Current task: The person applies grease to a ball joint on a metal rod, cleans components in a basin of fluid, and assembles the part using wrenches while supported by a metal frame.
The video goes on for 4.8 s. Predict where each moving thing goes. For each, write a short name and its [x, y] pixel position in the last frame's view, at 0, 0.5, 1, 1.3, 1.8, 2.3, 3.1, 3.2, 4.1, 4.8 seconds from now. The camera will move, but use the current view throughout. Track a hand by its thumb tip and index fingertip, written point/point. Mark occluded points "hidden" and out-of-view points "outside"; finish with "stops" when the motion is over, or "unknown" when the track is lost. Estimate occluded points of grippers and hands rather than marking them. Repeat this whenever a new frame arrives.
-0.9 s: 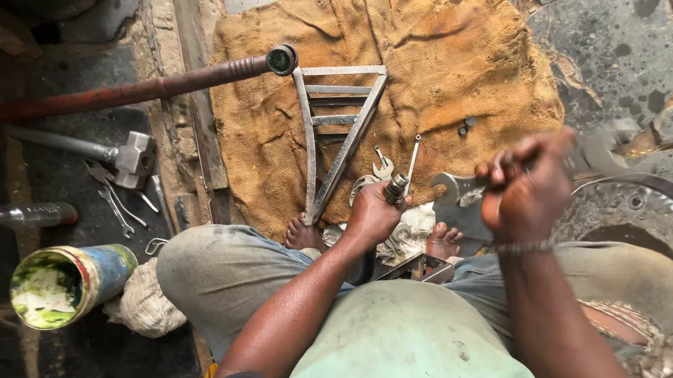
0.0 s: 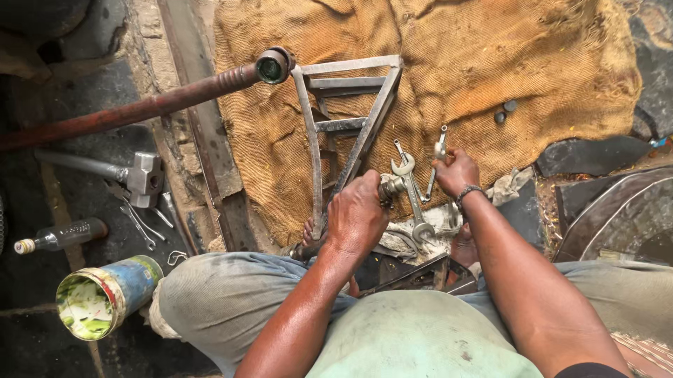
black hose with metal end fittings: [339, 226] [339, 226] [327, 189] [305, 172] [309, 170] [306, 162] [176, 248] [166, 251] hidden [290, 213]
short steel rod: [177, 220] [177, 220] [177, 220] [177, 220] [177, 220] [177, 220] [177, 220] [177, 220] [162, 194] [459, 147]
left hand: [375, 198]/[371, 192] [369, 190]/[368, 185] [378, 172]/[373, 146] [361, 160]/[362, 132] [351, 153]/[359, 129] [345, 149]/[350, 125] [181, 240]/[160, 235] [179, 249]/[157, 243] [229, 261]/[190, 254] [312, 204]/[293, 179]
right hand: [436, 164]/[448, 153] [393, 173]/[381, 174] [396, 149]/[389, 145] [443, 131]/[440, 133] [417, 167]/[416, 164] [422, 170]/[422, 169] [229, 133]/[228, 119] [191, 170]/[183, 159] [178, 221]/[182, 204] [449, 140]/[448, 130]

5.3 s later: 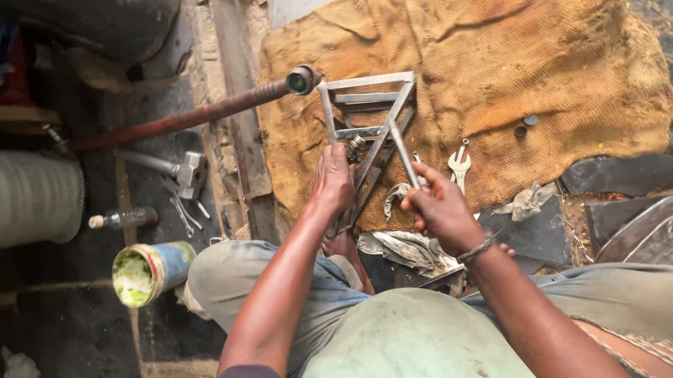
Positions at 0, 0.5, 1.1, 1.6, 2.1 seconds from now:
black hose with metal end fittings: [336, 178] [317, 187] [313, 180] [317, 194] [315, 199]
short steel rod: [407, 166] [401, 179] [389, 136] [374, 103] [378, 131]
left hand: [353, 160]/[344, 146] [353, 152]/[350, 146] [351, 138]/[348, 120] [354, 144]/[349, 130] [352, 147]/[345, 133]
right hand: [410, 194]/[411, 165] [418, 210]/[412, 183] [404, 170]/[405, 144] [391, 142]/[388, 119] [378, 143]/[376, 123]

